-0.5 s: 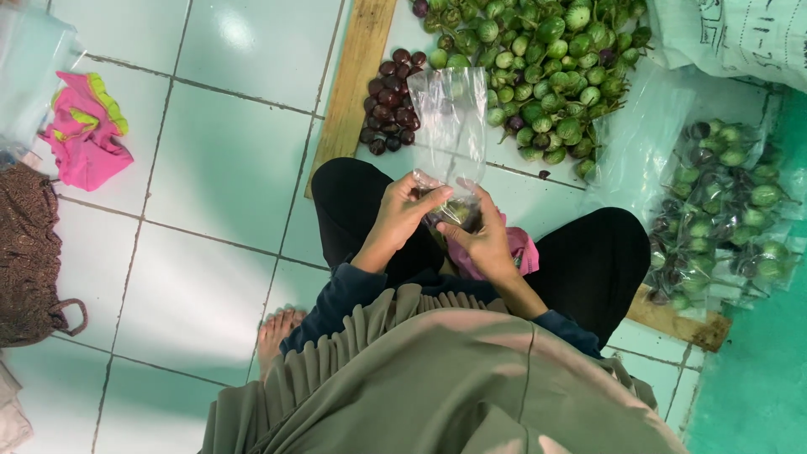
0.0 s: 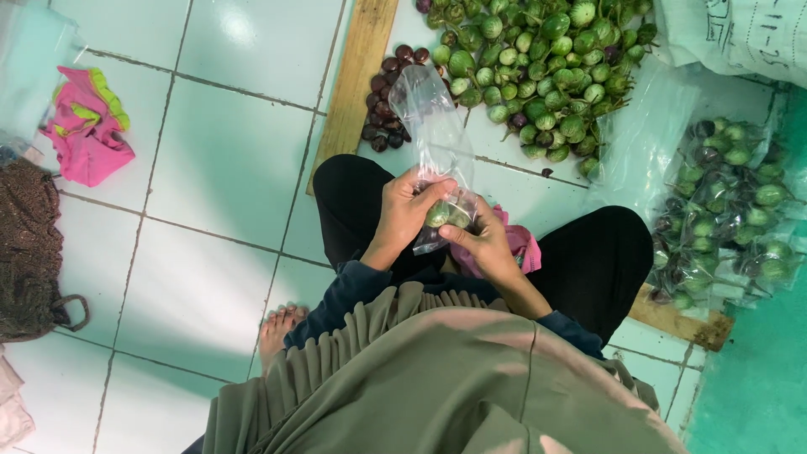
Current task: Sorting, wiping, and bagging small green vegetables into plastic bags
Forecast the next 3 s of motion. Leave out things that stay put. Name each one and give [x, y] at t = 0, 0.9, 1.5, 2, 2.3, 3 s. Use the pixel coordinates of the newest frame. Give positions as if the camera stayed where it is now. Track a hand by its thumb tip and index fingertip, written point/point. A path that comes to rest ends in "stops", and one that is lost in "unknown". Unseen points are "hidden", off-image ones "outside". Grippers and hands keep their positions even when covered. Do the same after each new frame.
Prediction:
clear plastic bag with small green vegetables: [441, 174] [469, 180] [469, 200] [479, 222] [484, 229] [480, 229]
left hand: [453, 183]/[448, 182] [453, 199]/[456, 201] [474, 243]/[473, 207] [462, 259]/[477, 234] [457, 268]/[472, 244] [451, 273]/[474, 253]
right hand: [440, 228]/[453, 190] [466, 205]/[473, 188] [487, 194]/[489, 192] [534, 174]/[536, 171] [506, 186]/[511, 178] [521, 153]/[521, 147]

